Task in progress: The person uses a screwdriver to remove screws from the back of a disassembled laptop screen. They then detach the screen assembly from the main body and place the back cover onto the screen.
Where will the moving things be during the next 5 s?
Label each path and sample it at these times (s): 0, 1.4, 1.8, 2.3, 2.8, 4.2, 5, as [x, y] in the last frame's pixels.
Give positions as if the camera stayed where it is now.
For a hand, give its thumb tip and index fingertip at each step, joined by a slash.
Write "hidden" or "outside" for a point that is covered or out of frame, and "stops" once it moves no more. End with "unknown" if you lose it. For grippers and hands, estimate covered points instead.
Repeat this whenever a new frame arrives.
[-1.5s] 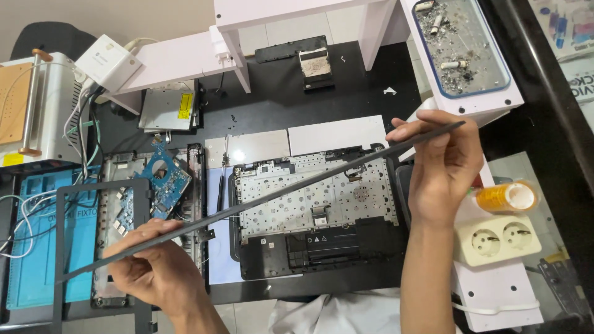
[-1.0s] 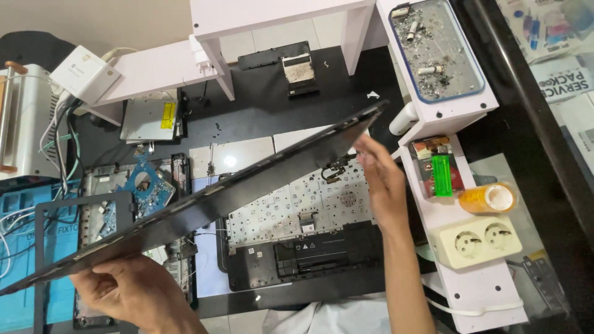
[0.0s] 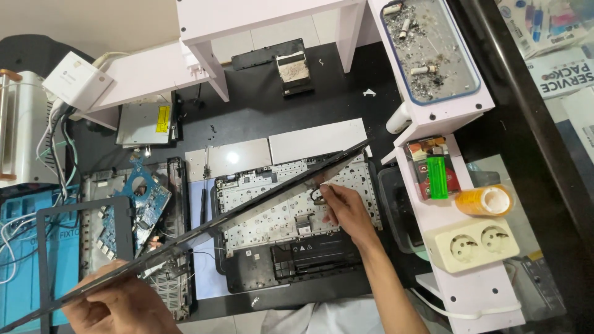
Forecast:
laptop screen assembly: [204, 232] [116, 227] [120, 222] [253, 240] [307, 301] [315, 307] [312, 305]
laptop palmrest with metal keyboard plate: [297, 221] [297, 221] [297, 221] [297, 221] [297, 221] [298, 208] [311, 201]
left hand: [94, 283]/[104, 276] outside [31, 328]/[33, 323] [148, 255]/[140, 255] [199, 259]/[219, 265] [240, 273]/[226, 272] [239, 271]/[243, 262]
right hand: [324, 187]/[320, 203] [310, 286]/[305, 268] [309, 284]/[305, 268] [349, 239]/[351, 218] [394, 286]/[391, 273] [392, 296]/[391, 276] [386, 290]/[383, 271]

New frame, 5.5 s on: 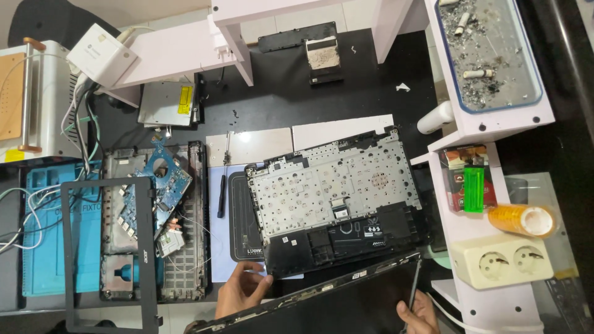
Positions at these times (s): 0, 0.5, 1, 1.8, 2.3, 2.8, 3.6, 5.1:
laptop screen assembly: [329, 308] [348, 310] [351, 309] [358, 304] [358, 306] [352, 301] [336, 303] [318, 235]
laptop palmrest with metal keyboard plate: [334, 204] [343, 200] [344, 204] [334, 199] [334, 198] [329, 201] [289, 202] [63, 271]
left hand: [269, 276]/[261, 272] [292, 282]/[286, 260] [279, 284]/[281, 272] [267, 268]/[242, 258] [269, 266]/[236, 251] [261, 267]/[235, 251] [214, 247]/[226, 242] outside
right hand: [402, 302]/[399, 282] [398, 312]/[399, 294] [399, 312]/[399, 294] [400, 309]/[397, 293] [398, 305]/[390, 291] [396, 300]/[393, 289] [407, 294]/[399, 277] [392, 241]/[386, 235]

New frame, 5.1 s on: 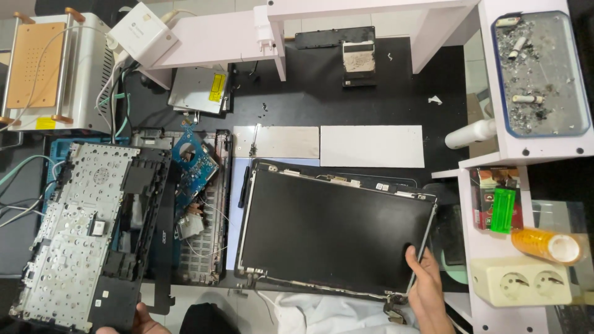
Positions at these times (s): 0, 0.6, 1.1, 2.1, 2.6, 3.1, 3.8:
laptop screen assembly: [334, 232] [348, 211] [348, 204] [345, 201] [346, 199] stops
laptop palmrest with metal keyboard plate: [93, 232] [104, 219] [111, 215] [121, 207] stops
black Acer screen bezel: [165, 236] [165, 236] [165, 236] [165, 236] [172, 229] [176, 224] [234, 187]
left hand: [101, 330]/[101, 307] [98, 308]/[103, 294] [108, 301]/[123, 287] unknown
right hand: [410, 248]/[403, 240] [415, 235]/[411, 225] [413, 224]/[409, 218] [410, 225]/[408, 214] [410, 224]/[408, 212] [407, 224]/[417, 208] [393, 230]/[426, 208]

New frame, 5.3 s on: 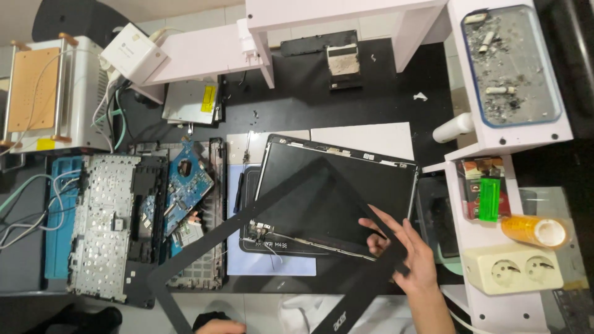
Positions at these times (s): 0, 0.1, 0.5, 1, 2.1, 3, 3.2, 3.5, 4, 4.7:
black Acer screen bezel: [342, 317] [334, 322] [302, 253] [319, 233] [321, 236] stops
right hand: [413, 218]/[372, 211] [396, 228]/[372, 217] [387, 243]/[395, 226] [396, 236]/[413, 221] [401, 238]/[417, 222] [405, 208]/[424, 189] [405, 210]/[421, 190] [405, 210]/[420, 190] [407, 206]/[420, 191] [409, 203]/[417, 193]

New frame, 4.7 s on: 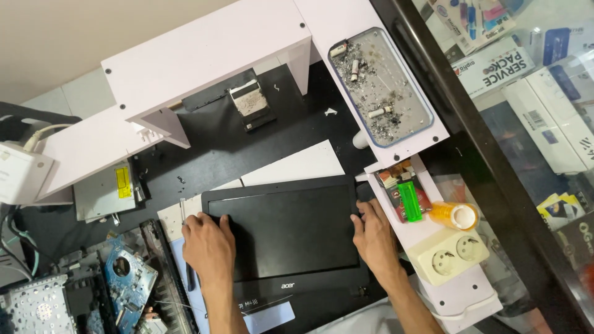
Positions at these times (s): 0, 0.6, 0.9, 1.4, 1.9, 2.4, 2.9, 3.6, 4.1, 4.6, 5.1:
laptop screen assembly: [283, 236] [282, 241] [281, 245] [269, 262] [266, 267] [263, 263] [263, 260] [268, 255] [270, 254] [262, 258] [259, 257]
black Acer screen bezel: [288, 286] [288, 289] [289, 291] [288, 304] [284, 307] [282, 305] stops
left hand: [223, 217]/[204, 220] [201, 205]/[199, 205] [192, 212]/[198, 216] [176, 245]/[182, 243] [169, 236]/[183, 238] [163, 237]/[172, 235] [167, 233]/[169, 230] [180, 225]/[184, 222] [189, 221]/[193, 219] [252, 212]/[244, 213] [307, 191]/[296, 198]
right hand: [355, 218]/[358, 206] [354, 219]/[360, 210] [356, 219]/[362, 207] [348, 184]/[341, 192] [342, 180]/[329, 188] [332, 177]/[323, 189] [329, 179]/[321, 183] [328, 175]/[320, 174] [330, 177]/[320, 180] [322, 180]/[316, 184] [317, 186]/[317, 188]

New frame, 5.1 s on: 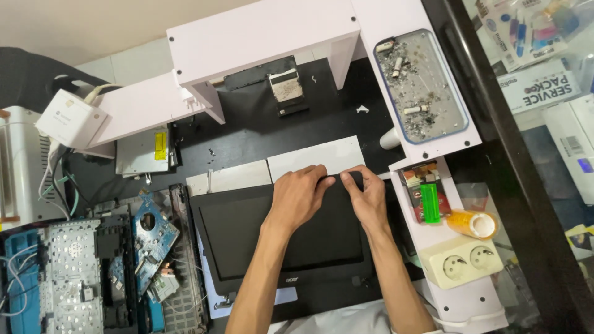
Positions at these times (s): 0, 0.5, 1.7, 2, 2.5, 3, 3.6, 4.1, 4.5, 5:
black Acer screen bezel: [291, 279] [294, 277] [302, 278] [299, 276] [300, 279] [301, 274] [301, 273] [280, 275] stops
left hand: [333, 177]/[321, 183] [342, 169]/[334, 174] [359, 169]/[351, 173] [359, 169]/[351, 172] [355, 165]/[347, 171] [353, 162]/[345, 167] [352, 168]/[347, 167] [352, 290]/[354, 264] [337, 280]/[348, 260] [347, 276]/[349, 259]
right hand: [342, 175]/[341, 178] [356, 182]/[354, 191] [354, 211]/[352, 217] [353, 223]/[352, 227] [355, 243]/[353, 242] [355, 251]/[361, 258] [357, 257]/[362, 248] [369, 250]/[374, 250] [372, 249]/[371, 256] [385, 278]/[378, 261]

